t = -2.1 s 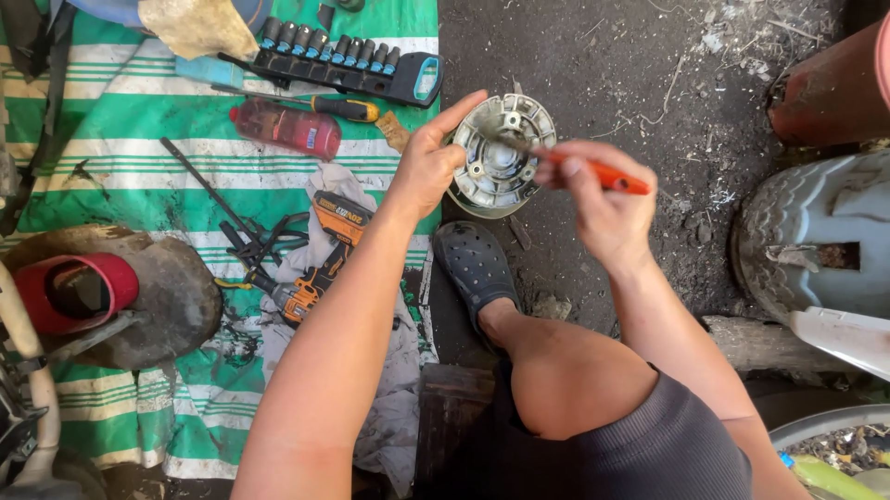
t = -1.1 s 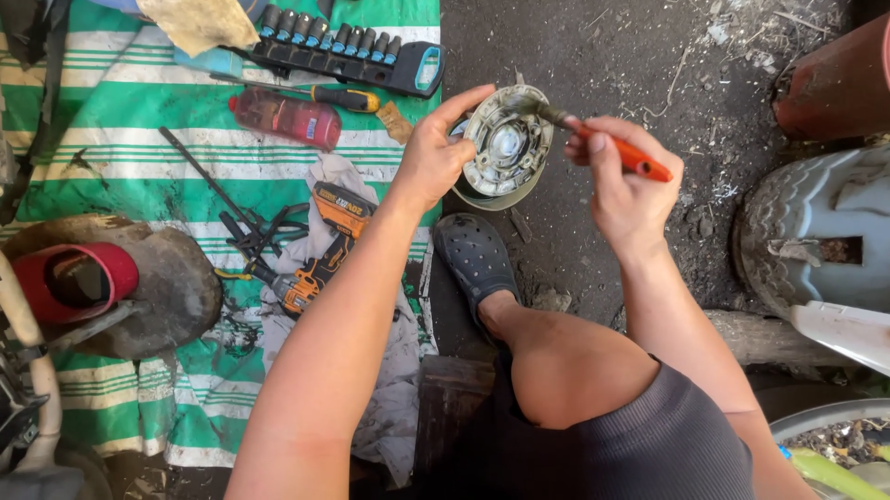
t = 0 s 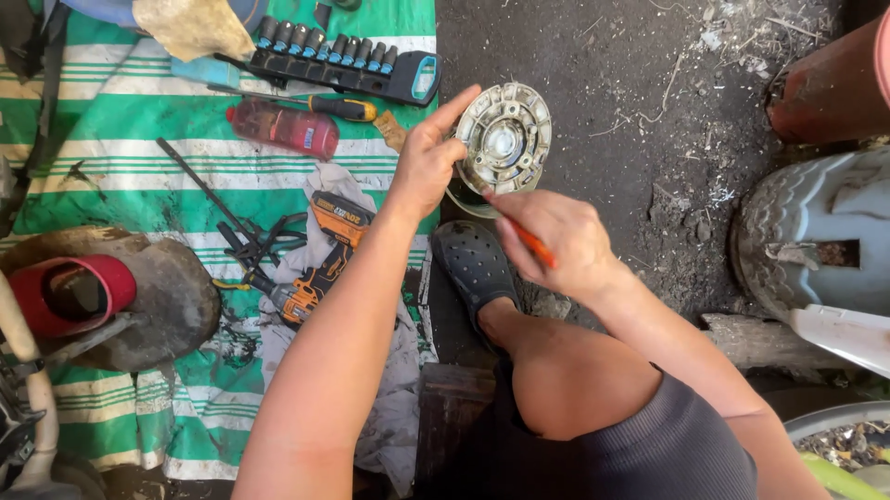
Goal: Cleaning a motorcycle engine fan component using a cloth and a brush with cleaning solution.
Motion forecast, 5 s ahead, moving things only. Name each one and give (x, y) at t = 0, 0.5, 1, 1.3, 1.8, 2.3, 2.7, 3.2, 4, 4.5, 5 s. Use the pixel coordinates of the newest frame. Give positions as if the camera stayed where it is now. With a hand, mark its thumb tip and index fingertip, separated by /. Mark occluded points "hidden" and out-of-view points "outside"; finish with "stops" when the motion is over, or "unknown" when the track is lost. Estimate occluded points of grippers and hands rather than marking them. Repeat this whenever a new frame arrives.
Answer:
orange-handled paintbrush: (506, 217) (515, 202) (534, 184) (545, 175) (513, 206) (532, 183) (517, 205) (520, 194) (549, 170) (575, 155) (567, 177)
left hand: (462, 150)/(481, 89) (463, 149)/(480, 89) (466, 146)/(487, 89) (469, 153)/(497, 97) (466, 148)/(481, 83) (470, 156)/(482, 88) (463, 164)/(480, 103) (469, 162)/(485, 90) (469, 162)/(491, 89) (469, 158)/(496, 81) (474, 159)/(507, 66)
right hand: (502, 221)/(494, 200) (514, 205)/(501, 186) (532, 187)/(523, 169) (538, 171)/(523, 155) (509, 211)/(500, 189) (528, 184)/(517, 161) (511, 208)/(500, 186) (520, 200)/(508, 177) (544, 175)/(539, 151) (570, 159)/(564, 139) (551, 182)/(544, 157)

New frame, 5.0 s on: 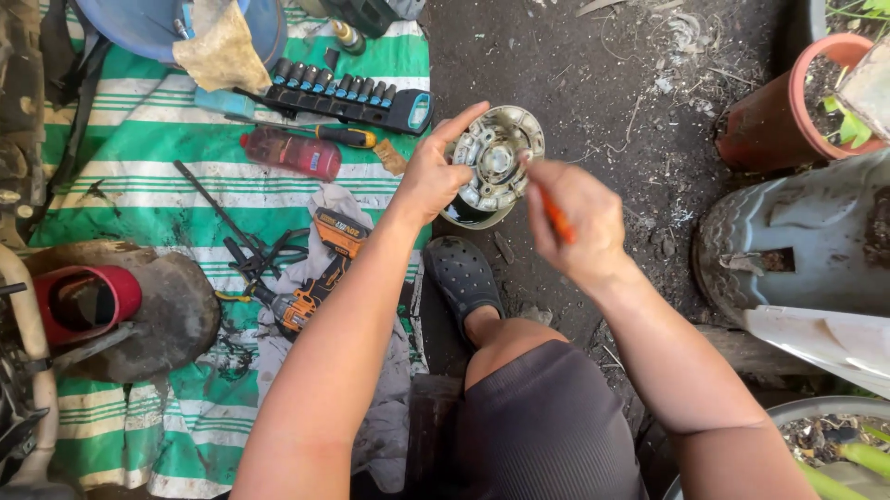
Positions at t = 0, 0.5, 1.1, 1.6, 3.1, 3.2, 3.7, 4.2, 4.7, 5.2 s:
round silver metal pulley part: (496, 158) (490, 162) (486, 167) (481, 172) (486, 169) (488, 170) (477, 169) (446, 156) (460, 152) (485, 163)
orange-handled paintbrush: (538, 185) (548, 178) (565, 142) (575, 145) (556, 173) (571, 158) (578, 155) (573, 165) (569, 174) (562, 160)
left hand: (462, 176)/(489, 98) (457, 181)/(484, 103) (451, 184)/(482, 108) (445, 192)/(477, 110) (460, 171)/(483, 105) (458, 180)/(482, 111) (448, 172)/(467, 110) (420, 152)/(426, 109) (431, 149)/(445, 107) (458, 167)/(476, 116)
right hand: (524, 188)/(518, 168) (538, 176)/(526, 160) (572, 140)/(556, 131) (579, 139)/(563, 135) (551, 169)/(539, 164) (579, 153)/(564, 148) (591, 150)/(577, 143) (486, 189)/(485, 192) (578, 173)/(566, 167) (571, 156)/(557, 147)

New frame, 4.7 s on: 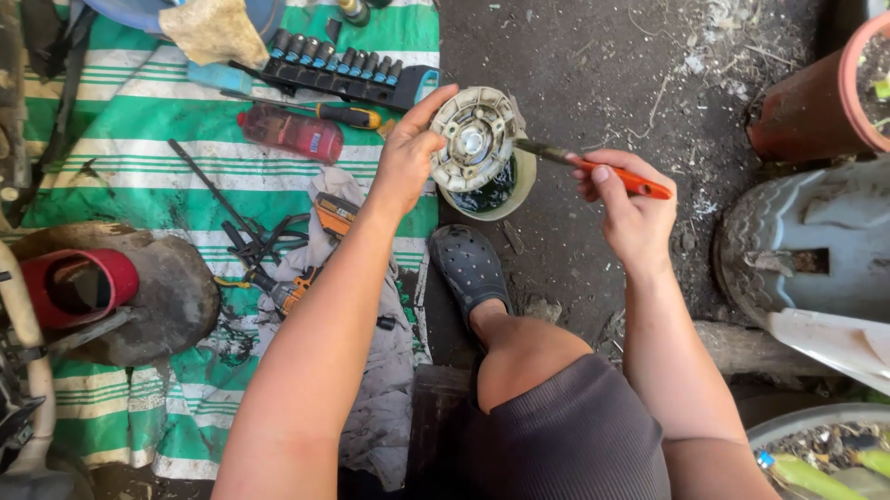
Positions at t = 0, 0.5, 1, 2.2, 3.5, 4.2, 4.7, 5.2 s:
round silver metal pulley part: (471, 139) (498, 151) (498, 152) (500, 152) (495, 143) (490, 140) (465, 141) (487, 151)
orange-handled paintbrush: (590, 167) (583, 151) (587, 151) (572, 156) (554, 165) (537, 187) (519, 197) (503, 206)
left hand: (440, 135)/(456, 88) (469, 155)/(490, 99) (467, 151)/(486, 95) (468, 150)/(490, 94) (465, 151)/(491, 96) (465, 153)/(465, 108) (432, 142)/(424, 119) (456, 130)/(466, 98)
right hand: (599, 166)/(587, 159) (593, 147)/(578, 136) (594, 150)/(578, 139) (580, 155)/(567, 145) (543, 161)/(531, 154) (526, 182)/(514, 171) (495, 180)/(498, 191) (495, 229)/(486, 200)

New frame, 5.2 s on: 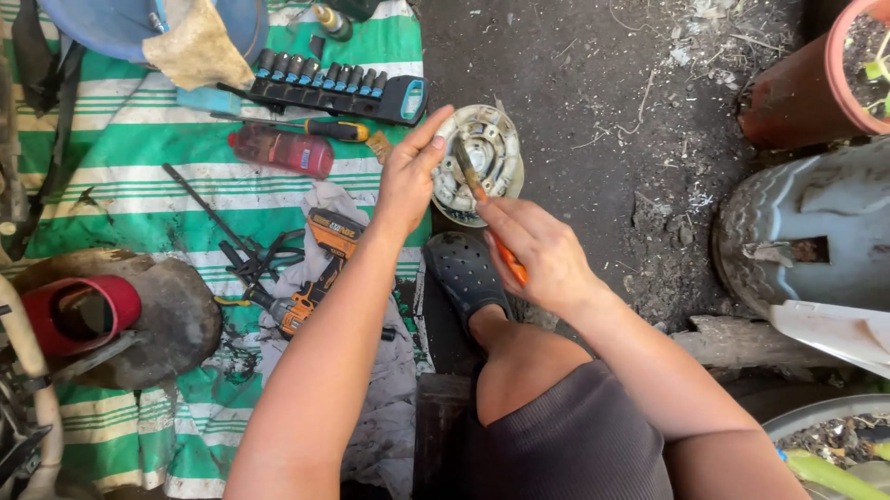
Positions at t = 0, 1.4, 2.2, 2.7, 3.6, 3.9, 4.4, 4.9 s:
round silver metal pulley part: (474, 157) (483, 168) (486, 165) (481, 159) (478, 151) (486, 156) (452, 155) (447, 147)
orange-handled paintbrush: (489, 212) (574, 148) (517, 193) (523, 189) (512, 198) (537, 171) (537, 174) (513, 185)
left hand: (441, 138)/(450, 106) (450, 164)/(471, 107) (452, 167)/(478, 110) (448, 169)/(473, 98) (446, 168)/(462, 87) (455, 176)/(473, 97) (417, 175)/(430, 104) (418, 166)/(426, 96)
right hand: (484, 236)/(472, 208) (585, 150)/(569, 134) (509, 196)/(494, 179) (517, 194)/(504, 177) (509, 204)/(492, 186) (533, 174)/(518, 155) (535, 175)/(527, 177) (502, 186)/(497, 183)

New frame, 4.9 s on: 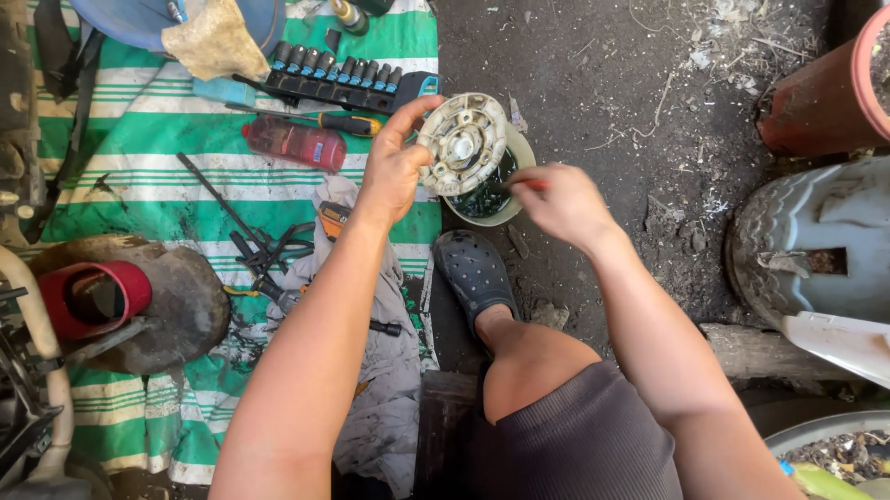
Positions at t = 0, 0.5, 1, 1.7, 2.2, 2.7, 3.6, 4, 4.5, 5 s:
round silver metal pulley part: (460, 144) (496, 154) (493, 149) (496, 153) (496, 156) (488, 159) (494, 163) stops
orange-handled paintbrush: (524, 185) (556, 174) (529, 196) (515, 206) (512, 211) (558, 178) (566, 168) (523, 211) (560, 188) (561, 177)
left hand: (430, 163)/(441, 92) (463, 165)/(485, 101) (460, 164)/(480, 95) (466, 167)/(491, 94) (463, 167)/(493, 100) (457, 168)/(488, 97) (467, 172)/(497, 109) (464, 169)/(493, 102) (468, 174)/(465, 129) (471, 176)/(495, 107)
right hand: (514, 185)/(508, 182) (554, 179)/(537, 164) (523, 199)/(512, 180) (503, 211)/(492, 190) (508, 223)/(498, 196) (564, 186)/(552, 168) (567, 180)/(560, 154) (525, 222)/(509, 192) (561, 197)/(547, 172) (559, 185)/(552, 162)

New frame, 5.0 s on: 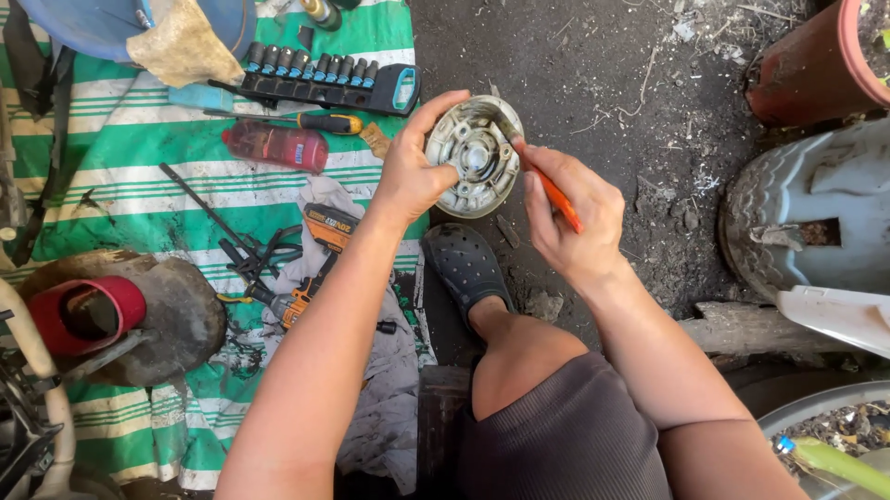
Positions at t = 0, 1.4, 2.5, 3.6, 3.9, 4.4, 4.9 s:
round silver metal pulley part: (474, 156) (473, 154) (467, 146) (431, 134) (431, 135) (471, 148) (473, 148)
orange-handled paintbrush: (534, 165) (522, 173) (527, 185) (458, 185) (483, 181) (535, 159) (562, 142)
left hand: (449, 169)/(467, 96) (447, 176)/(463, 99) (443, 172)/(468, 94) (411, 145)/(398, 95) (411, 152)/(393, 84) (448, 157)/(459, 96) (446, 162)/(461, 96)
right hand: (532, 174)/(525, 151) (526, 183)/(508, 161) (524, 189)/(503, 170) (471, 177)/(476, 188) (475, 185)/(477, 186) (534, 171)/(529, 148) (568, 144)/(558, 129)

